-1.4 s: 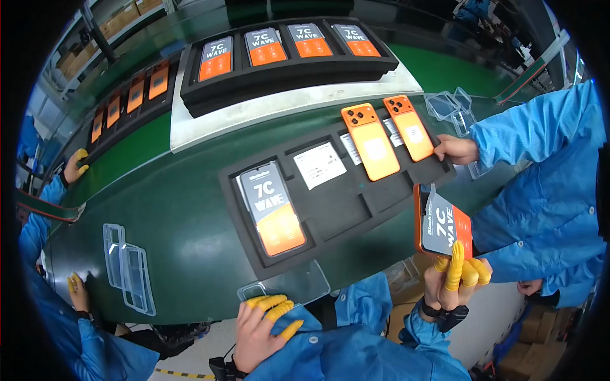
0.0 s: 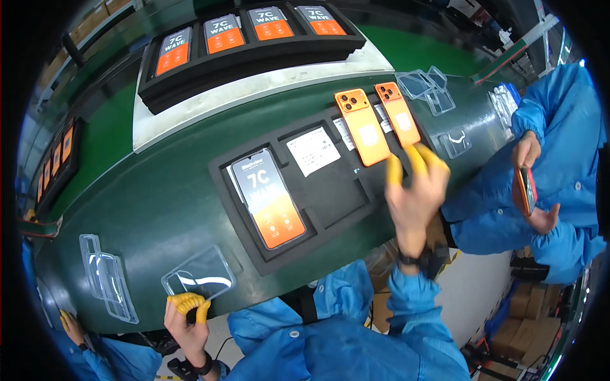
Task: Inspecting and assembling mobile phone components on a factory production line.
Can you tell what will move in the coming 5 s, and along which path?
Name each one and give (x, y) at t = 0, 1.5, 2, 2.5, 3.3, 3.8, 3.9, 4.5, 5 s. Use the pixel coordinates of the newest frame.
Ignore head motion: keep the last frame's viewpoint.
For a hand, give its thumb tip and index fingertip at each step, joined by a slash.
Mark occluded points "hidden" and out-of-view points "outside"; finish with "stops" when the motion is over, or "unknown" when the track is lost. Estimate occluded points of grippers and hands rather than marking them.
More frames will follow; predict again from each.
orange phone with 7C WAVE screen film: (362, 127) (362, 127) (362, 127) (362, 127) (362, 127) (362, 127) (362, 127) (362, 127) (349, 113)
clear plastic phone case: (198, 277) (199, 267) (197, 267) (197, 268) (218, 289) (253, 281) (256, 282) (252, 285) (295, 262)
left hand: (207, 304)/(199, 304) (209, 293)/(202, 293) (208, 294)/(200, 293) (208, 294)/(200, 293) (226, 317)/(217, 318) (259, 311)/(256, 308) (265, 311)/(261, 306) (261, 312)/(258, 309) (295, 293)/(295, 289)
right hand: (397, 160)/(412, 145) (395, 152)/(400, 141) (413, 170)/(414, 164) (416, 182)/(418, 174) (404, 179)/(415, 171) (387, 161)/(395, 154) (439, 164)/(446, 157) (433, 126)/(438, 116) (355, 118)/(377, 107)

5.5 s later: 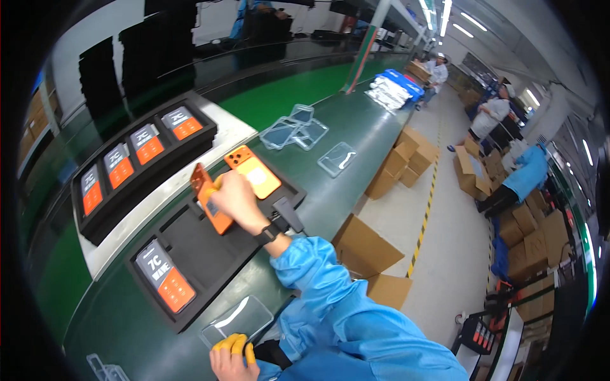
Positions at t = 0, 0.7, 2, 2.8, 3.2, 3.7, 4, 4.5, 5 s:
orange phone with 7C WAVE screen film: (212, 198) (225, 337) (236, 328) (242, 328) (241, 330) (225, 337) (242, 330) (254, 339) (254, 344)
clear plastic phone case: (236, 324) (237, 320) (241, 324) (248, 327) (254, 320) (237, 323) (254, 320) (258, 337) (256, 344)
left hand: (249, 346)/(244, 340) (277, 362)/(270, 353) (262, 349)/(260, 344) (264, 355)/(261, 345) (276, 344)/(269, 334) (264, 341)/(259, 330) (278, 347)/(269, 338) (270, 360)/(269, 354) outside/(276, 374)
right hand: (217, 190)/(221, 192) (275, 346)/(249, 336) (268, 338)/(244, 327) (279, 332)/(264, 310) (280, 318)/(272, 301) (271, 318)/(259, 302) (283, 317)/(274, 302) (285, 347)/(278, 345) (282, 359)/(273, 350)

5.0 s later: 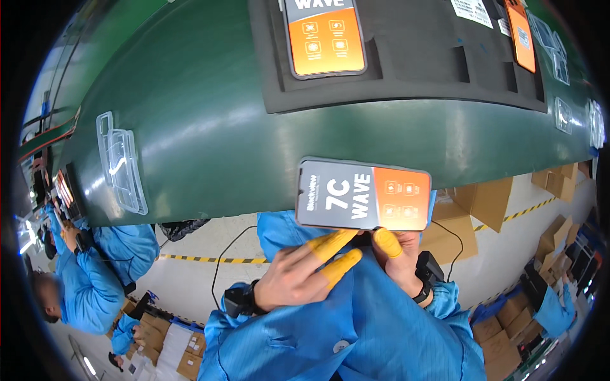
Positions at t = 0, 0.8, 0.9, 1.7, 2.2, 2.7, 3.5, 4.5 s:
orange phone with 7C WAVE screen film: (363, 195) (354, 203) (355, 202) (350, 197) (353, 198) (350, 199) (349, 214) (482, 26)
clear plastic phone case: (363, 194) (354, 202) (355, 201) (350, 196) (353, 197) (349, 198) (349, 214) (482, 26)
left hand: (337, 267)/(351, 254) (346, 240)/(348, 223) (353, 235)/(355, 222) (337, 226)/(340, 229) (338, 227)/(344, 222) (313, 218)/(318, 227) (331, 249)/(320, 230) (282, 172)/(271, 176)
right hand: (373, 240)/(375, 220) (370, 240)/(369, 227) (370, 235)/(366, 226) (400, 219)/(382, 219) (405, 215)/(391, 220) (409, 214)/(394, 219) (400, 231)/(399, 202) (500, 67)/(499, 92)

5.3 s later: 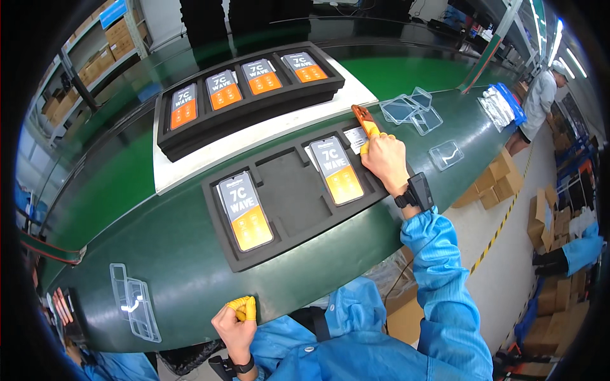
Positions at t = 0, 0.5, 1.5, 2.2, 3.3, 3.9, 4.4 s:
orange phone with 7C WAVE screen film: (368, 129) (331, 191) (261, 286) (211, 326) (295, 292) (287, 297) (291, 300)
clear plastic phone case: (446, 154) (446, 154) (436, 149) (281, 280) (283, 271) (289, 287) (287, 293)
left hand: (250, 302)/(244, 304) (286, 300)/(288, 294) (250, 303)/(256, 302) (199, 347)/(198, 336) (313, 319)/(307, 306) (312, 328)/(304, 315) (301, 332)/(300, 318)
right hand: (370, 147)/(376, 145) (366, 181)/(352, 177) (440, 164)/(443, 159) (270, 312)/(273, 308) (338, 275)/(324, 283) (325, 282)/(315, 295) (334, 295)/(323, 295)

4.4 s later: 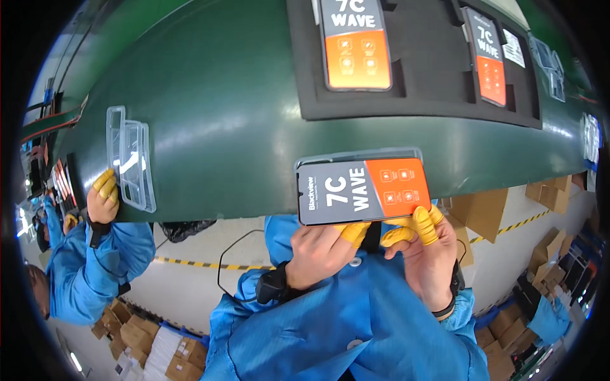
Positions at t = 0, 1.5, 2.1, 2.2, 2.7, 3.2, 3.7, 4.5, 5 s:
orange phone with 7C WAVE screen film: (363, 190) (357, 187) (352, 194) (353, 194) (353, 195) (351, 200) (344, 205) (351, 205) (352, 199)
clear plastic phone case: (359, 176) (356, 183) (353, 191) (353, 190) (354, 192) (351, 197) (345, 202) (350, 202) (351, 198)
left hand: (347, 232)/(358, 215) (348, 232)/(354, 219) (334, 230)/(344, 221) (330, 232)/(337, 225) (333, 251)/(342, 243) (362, 243)/(361, 225) (349, 227)/(357, 222) (296, 227)/(308, 221) (309, 221)/(317, 221)
right hand: (425, 212)/(407, 201) (388, 238)/(405, 206) (371, 247)/(368, 223) (364, 242)/(362, 217) (364, 233)/(364, 214) (362, 232)/(358, 226) (387, 240)/(376, 226) (395, 223)/(384, 235) (397, 220)/(386, 229)

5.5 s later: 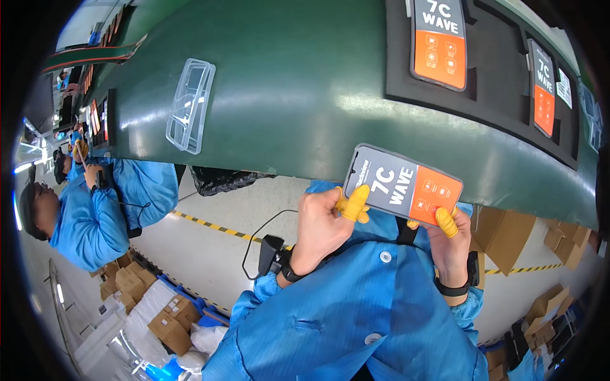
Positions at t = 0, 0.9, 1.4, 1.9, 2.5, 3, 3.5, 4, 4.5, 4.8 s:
orange phone with 7C WAVE screen film: (404, 187) (574, 130) (559, 108) (568, 114) stops
clear plastic phone case: (404, 187) (574, 130) (559, 108) (568, 114) stops
left hand: (359, 197)/(358, 199) (338, 147)/(346, 134) (306, 140)/(308, 126) (311, 126)/(310, 110) (321, 122)/(322, 107) (344, 120)/(342, 109) (343, 118)/(342, 107) (322, 105)/(321, 93) (335, 109)/(332, 95) (329, 104)/(327, 90)
right hand: (441, 212)/(428, 206) (576, 169)/(580, 160) (576, 142)/(576, 139) unknown

